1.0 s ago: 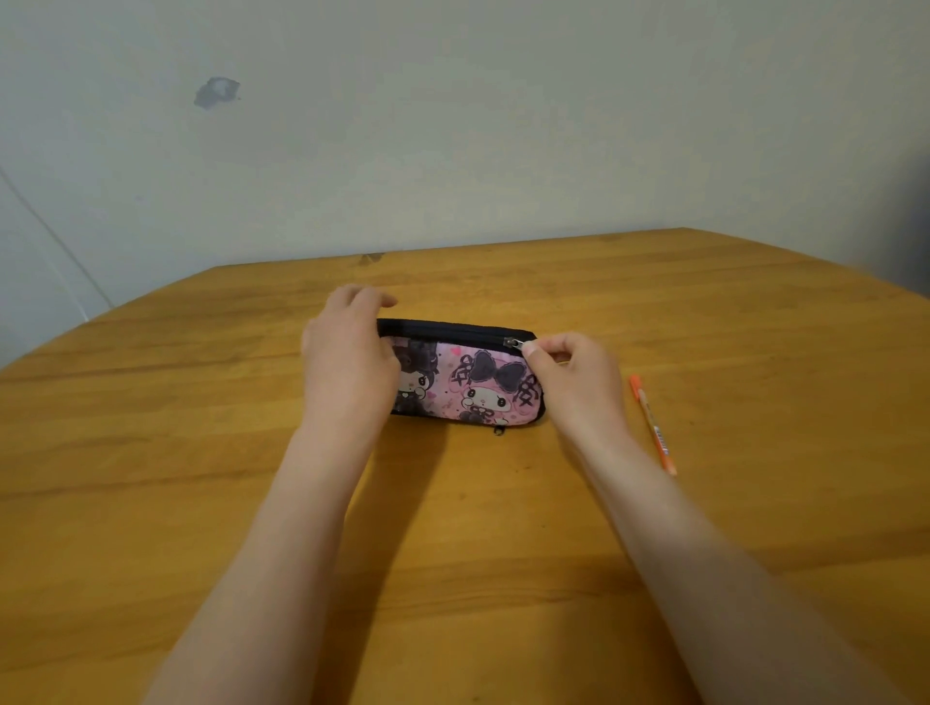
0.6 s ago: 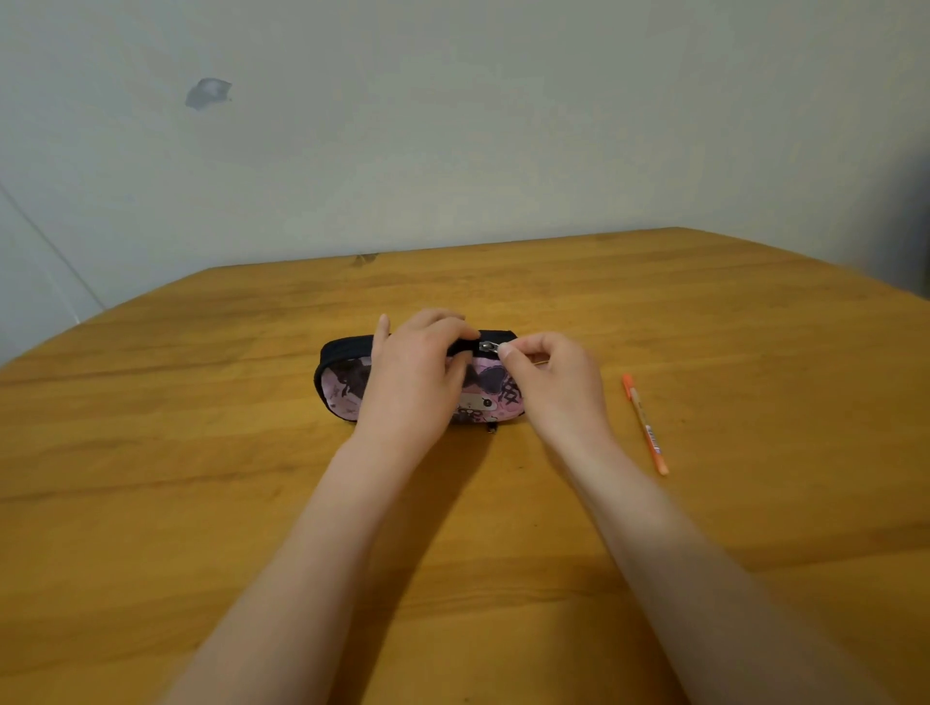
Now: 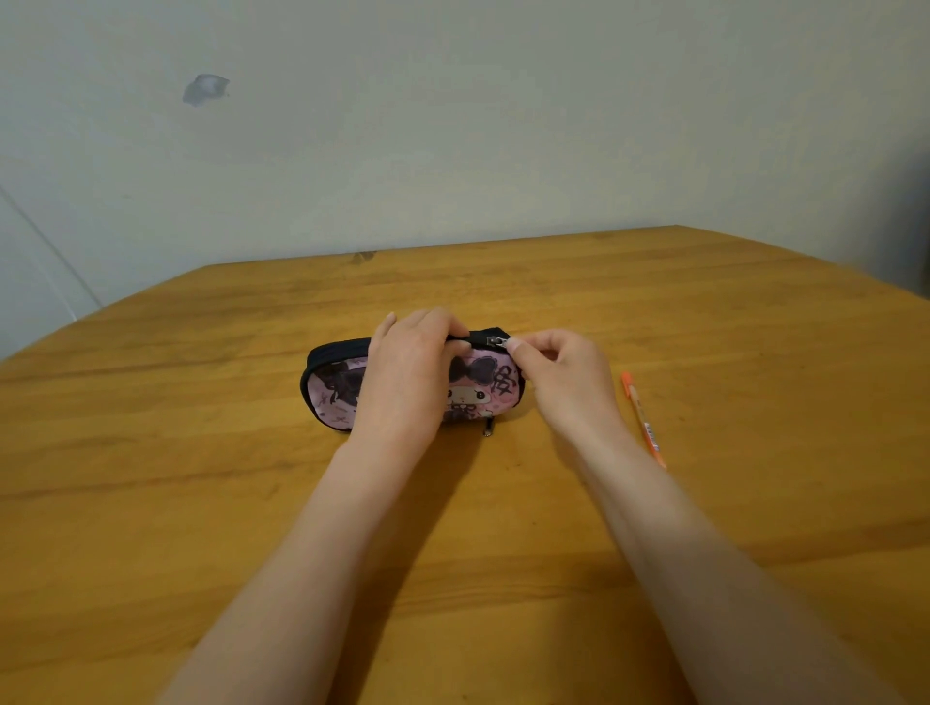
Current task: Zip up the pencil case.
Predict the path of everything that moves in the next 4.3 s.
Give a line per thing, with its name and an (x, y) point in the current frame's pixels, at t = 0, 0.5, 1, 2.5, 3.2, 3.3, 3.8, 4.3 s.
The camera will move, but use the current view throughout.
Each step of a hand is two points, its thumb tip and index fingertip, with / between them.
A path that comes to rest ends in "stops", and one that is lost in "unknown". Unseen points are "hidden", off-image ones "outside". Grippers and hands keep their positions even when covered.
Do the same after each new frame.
pink and black cartoon pencil case: (414, 379) (410, 376) (401, 370) (418, 378) (470, 361) (474, 367) (476, 384) (477, 385)
left hand: (457, 336)/(463, 337) (449, 328)/(456, 325) (421, 307)/(426, 302) (420, 312)/(411, 290) (388, 352)/(378, 346) (391, 359)/(383, 358) (397, 371)/(394, 383) (411, 335)/(387, 312)
right hand: (512, 333)/(506, 344) (524, 336)/(522, 363) (515, 350)/(517, 370) (508, 349)/(515, 349) (557, 349)/(547, 355) (559, 354)/(547, 364) (537, 365)/(544, 360) (530, 336)/(558, 309)

